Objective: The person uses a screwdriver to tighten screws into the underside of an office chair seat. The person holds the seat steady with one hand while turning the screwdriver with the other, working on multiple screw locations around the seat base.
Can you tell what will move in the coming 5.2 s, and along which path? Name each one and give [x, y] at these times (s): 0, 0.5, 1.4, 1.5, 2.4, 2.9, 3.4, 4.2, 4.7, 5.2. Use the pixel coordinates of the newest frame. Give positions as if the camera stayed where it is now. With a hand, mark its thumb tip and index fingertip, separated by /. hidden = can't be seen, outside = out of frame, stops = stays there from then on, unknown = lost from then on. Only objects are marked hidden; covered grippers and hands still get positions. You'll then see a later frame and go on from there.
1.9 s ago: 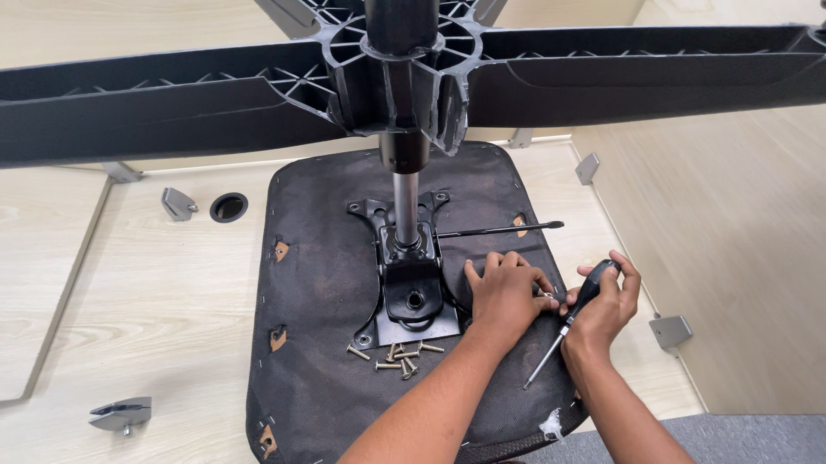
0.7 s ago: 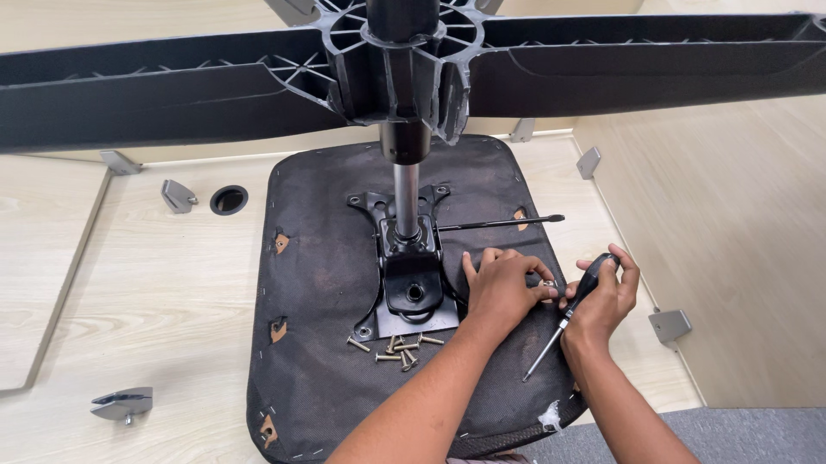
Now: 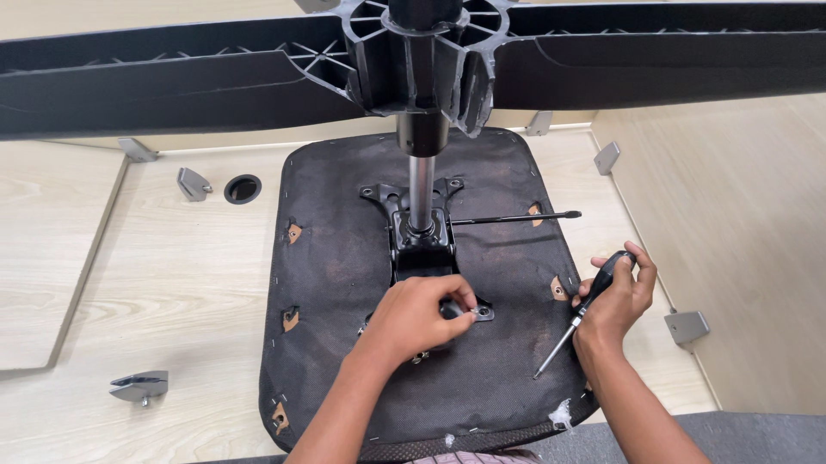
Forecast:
black-handled screwdriver: [581, 312] [580, 313] [559, 285] [563, 272] [558, 208] [581, 184] [585, 182] [584, 186] [576, 176] [568, 170]
silver screw: [474, 312] [420, 338] hidden hidden hidden hidden hidden hidden hidden hidden
left hand: [470, 319]/[468, 305] [418, 343]/[411, 328] [430, 324]/[422, 309] [441, 308]/[433, 297] [478, 267]/[485, 238] [475, 270]/[480, 224] [475, 270]/[485, 217] [478, 271]/[486, 216] [478, 273]/[483, 227] [480, 281]/[480, 265]
right hand: [626, 257]/[626, 245] [624, 258]/[625, 246] [599, 225]/[606, 209] [602, 206]/[614, 189] [576, 191]/[624, 172] [589, 162]/[642, 153] [588, 153]/[630, 140] [589, 161]/[630, 148] [574, 152]/[602, 154] [567, 151]/[607, 117]

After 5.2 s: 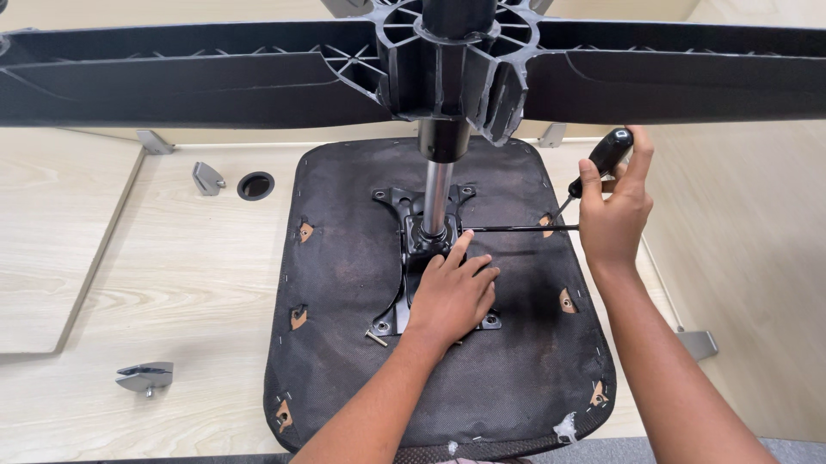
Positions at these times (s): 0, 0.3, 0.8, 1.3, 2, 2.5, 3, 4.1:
right hand: [585, 160]/[629, 128] [606, 161]/[650, 129] [598, 152]/[631, 130] [594, 149]/[616, 119] [599, 145]/[631, 132] [591, 145]/[628, 102] [585, 149]/[617, 127] [606, 156]/[626, 128]

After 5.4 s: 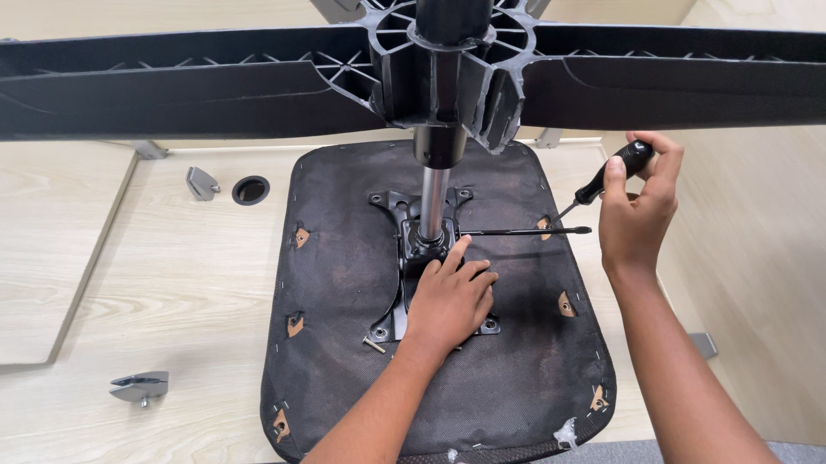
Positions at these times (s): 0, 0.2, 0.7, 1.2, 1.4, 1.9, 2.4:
right hand: [616, 161]/[635, 138] [618, 159]/[637, 131] [607, 160]/[631, 134] [599, 152]/[627, 134] [599, 152]/[635, 142] [598, 166]/[618, 142] [602, 158]/[621, 139]

